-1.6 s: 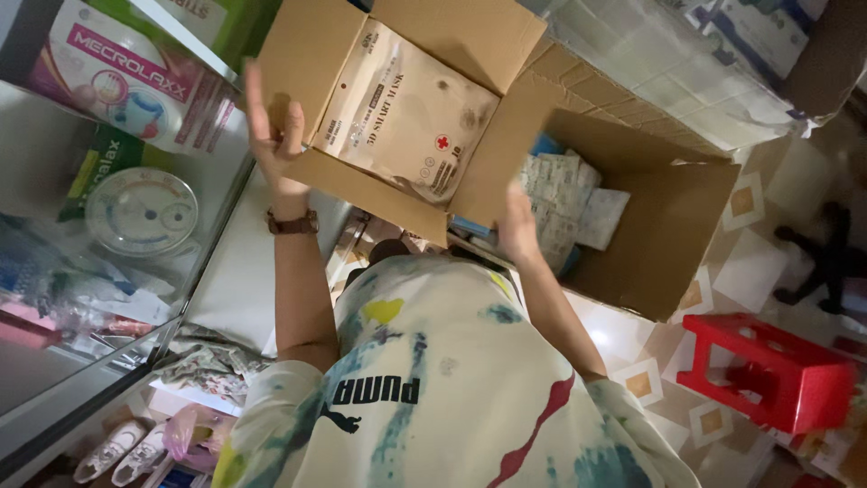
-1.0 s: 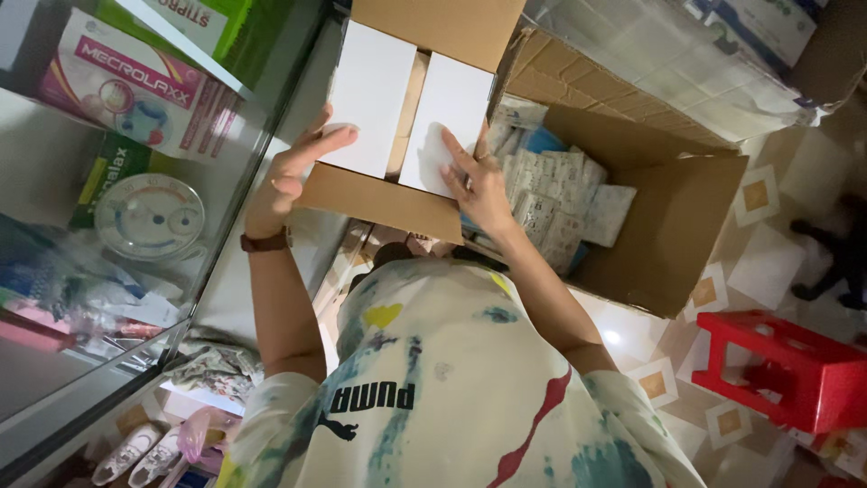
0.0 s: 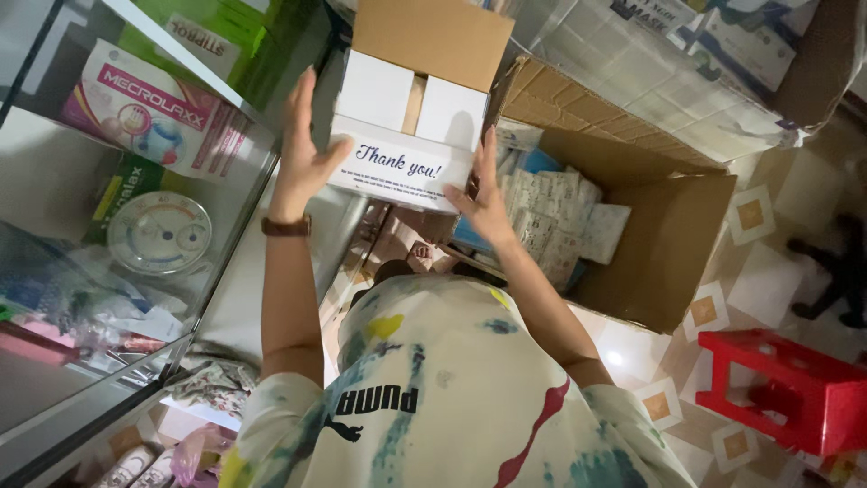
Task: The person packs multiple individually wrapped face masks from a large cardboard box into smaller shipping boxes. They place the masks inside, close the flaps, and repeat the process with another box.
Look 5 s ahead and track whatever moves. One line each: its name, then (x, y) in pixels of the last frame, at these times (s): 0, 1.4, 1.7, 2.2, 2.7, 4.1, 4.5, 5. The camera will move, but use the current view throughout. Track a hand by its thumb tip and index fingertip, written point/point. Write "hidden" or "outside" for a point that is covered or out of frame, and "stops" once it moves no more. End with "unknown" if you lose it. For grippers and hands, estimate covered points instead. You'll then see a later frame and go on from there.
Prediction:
white and blue Thank you mask box: (410, 129) (596, 150) outside outside outside (783, 59) stops
white and blue Thank you mask box: hidden outside outside outside outside outside outside (538, 120)
left hand: (355, 136)/(308, 71) (458, 121)/(445, 45) (684, 107)/(723, 24) outside (711, 68)/(755, 1) outside (391, 15)/outside (413, 143)/(441, 136)
right hand: (447, 189)/(487, 130) (567, 203)/(617, 161) (759, 231)/(857, 212) (840, 89)/outside (742, 83)/(790, 65) (448, 62)/(470, 30) (492, 84)/(526, 31) (615, 208)/(577, 193)

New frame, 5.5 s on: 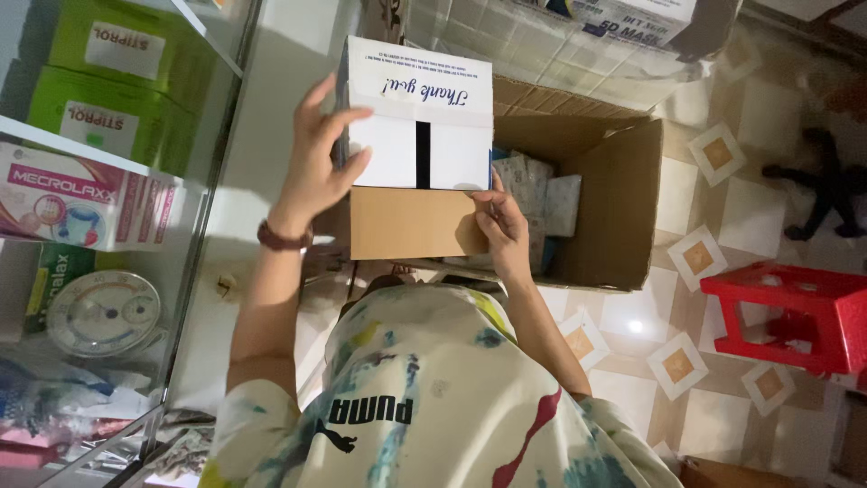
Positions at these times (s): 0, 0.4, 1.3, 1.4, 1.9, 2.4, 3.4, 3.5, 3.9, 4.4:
white and blue Thank you mask box: (420, 146) (421, 146) (416, 124) (411, 124) (417, 124) (413, 125) (290, 116) (297, 126) (346, 146) (339, 152)
left hand: (370, 150)/(367, 120) (377, 119)/(389, 55) (370, 16)/(370, 5) (375, 23)/outside (428, 134)/(430, 44) (279, 117)/(271, 85) (128, 145)/(140, 108) (148, 148)/(145, 119) (235, 170)/(248, 150) (246, 165)/(246, 158)
right hand: (482, 216)/(478, 201) (478, 218)/(475, 202) (465, 208)/(422, 173) (460, 210)/(416, 177) (471, 204)/(474, 170) (510, 189)/(510, 173) (440, 157)/(427, 143) (431, 170)/(421, 155) (460, 177)/(455, 170) (489, 170)/(486, 166)

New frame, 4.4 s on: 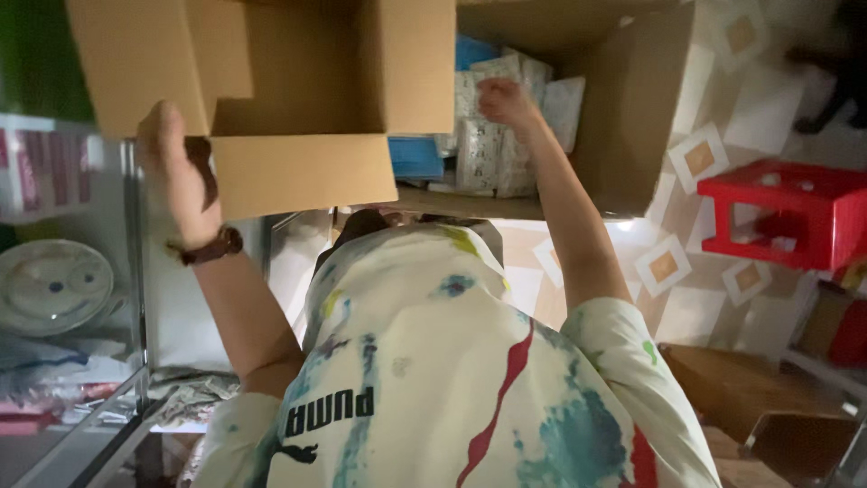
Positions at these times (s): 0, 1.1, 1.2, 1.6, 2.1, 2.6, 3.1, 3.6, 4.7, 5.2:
white patterned wrapped mask pack: (478, 153) (491, 117) (510, 80) (523, 21) (368, 70) (351, 89) (360, 88) (360, 88) (360, 88) hidden
white patterned wrapped mask pack: hidden hidden hidden hidden (477, 113) (477, 113) (494, 102) (504, 96) (541, 46) (342, 71)
left hand: (168, 114)/(169, 102) (178, 123)/(187, 112) (175, 119)/(185, 108) (154, 120)/(155, 96) (161, 118)/(176, 109) (171, 118)/(185, 111) (174, 117)/(121, 91) (215, 120)/(184, 103) (216, 120)/(187, 87) (216, 116)/(189, 81)
right hand: (482, 91)/(478, 85) (524, 113)/(523, 104) (540, 92)/(551, 89) (536, 61)/(566, 23) (381, 84)/(378, 72) (367, 106)/(356, 85) (477, 45)/(470, 35) (480, 114)/(498, 100) (556, 83)/(583, 24) (362, 96)/(356, 77)

